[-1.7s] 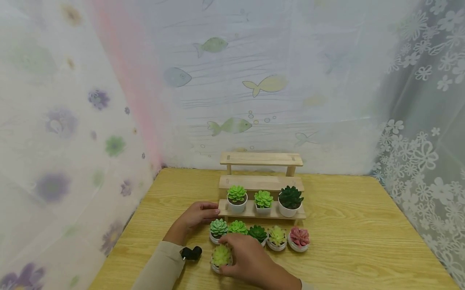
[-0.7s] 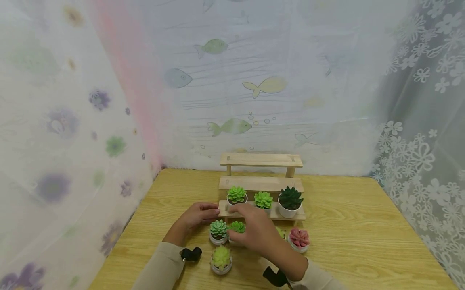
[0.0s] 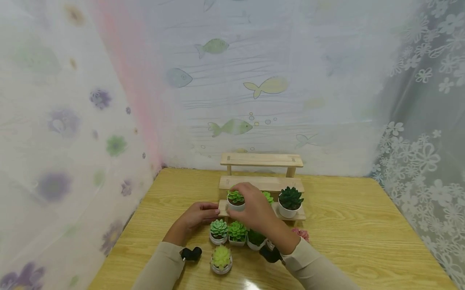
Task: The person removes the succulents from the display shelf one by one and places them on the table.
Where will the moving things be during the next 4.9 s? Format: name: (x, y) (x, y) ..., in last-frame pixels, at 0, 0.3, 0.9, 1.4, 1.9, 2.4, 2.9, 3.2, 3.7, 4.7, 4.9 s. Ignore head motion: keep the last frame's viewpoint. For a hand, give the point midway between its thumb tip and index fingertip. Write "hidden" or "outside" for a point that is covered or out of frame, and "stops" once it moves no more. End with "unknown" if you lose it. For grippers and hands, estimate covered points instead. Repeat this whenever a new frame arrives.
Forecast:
bright green succulent in round white pot: (235, 201) (235, 199) (235, 199) (235, 199) (237, 200) (242, 211) (243, 228) (244, 238) (245, 251) (248, 259) (249, 260)
right hand: (226, 199) (227, 196) (231, 198) (231, 196) (233, 197) (235, 208) (236, 224) (239, 234) (238, 249) (241, 256) (242, 257)

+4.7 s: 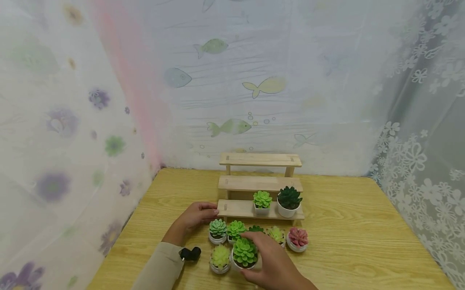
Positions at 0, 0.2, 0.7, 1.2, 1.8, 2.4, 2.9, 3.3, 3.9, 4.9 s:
bright green succulent in round white pot: (245, 255) (246, 256) (244, 259) (241, 259) (237, 257) stops
right hand: (238, 251) (239, 252) (239, 256) (237, 256) (233, 255) (233, 255) (239, 246) (247, 233) (261, 216) (258, 204)

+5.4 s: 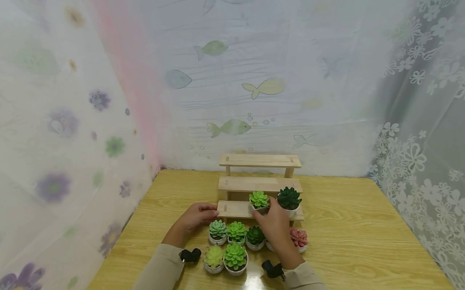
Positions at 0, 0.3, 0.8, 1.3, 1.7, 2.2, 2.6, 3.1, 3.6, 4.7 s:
light green succulent in square white pot: (259, 203) (259, 203) (260, 205) (264, 209) (269, 217) (272, 232) (270, 243) (267, 255) (260, 261) (260, 261)
right hand: (257, 203) (257, 203) (257, 207) (263, 210) (269, 218) (270, 234) (270, 247) (267, 257) (261, 262) (262, 263)

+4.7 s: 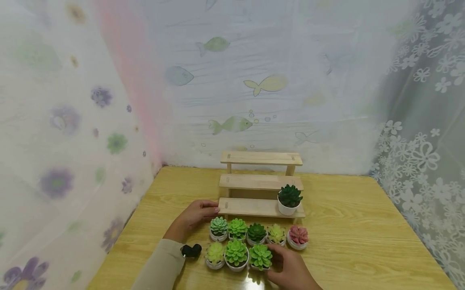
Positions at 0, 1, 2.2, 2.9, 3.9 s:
right hand: (263, 260) (269, 251) (297, 207) (286, 204) (285, 202)

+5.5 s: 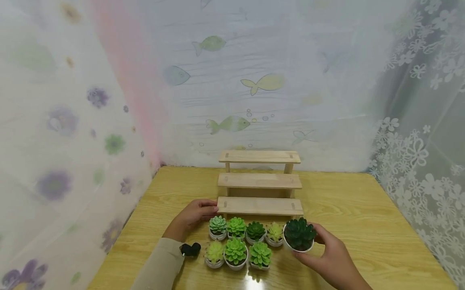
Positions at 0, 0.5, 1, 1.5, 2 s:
large dark green succulent in white pot: (299, 235) (299, 251) (291, 255) (287, 255) (286, 256)
right hand: (294, 237) (294, 252) (288, 256) (285, 257) (284, 258)

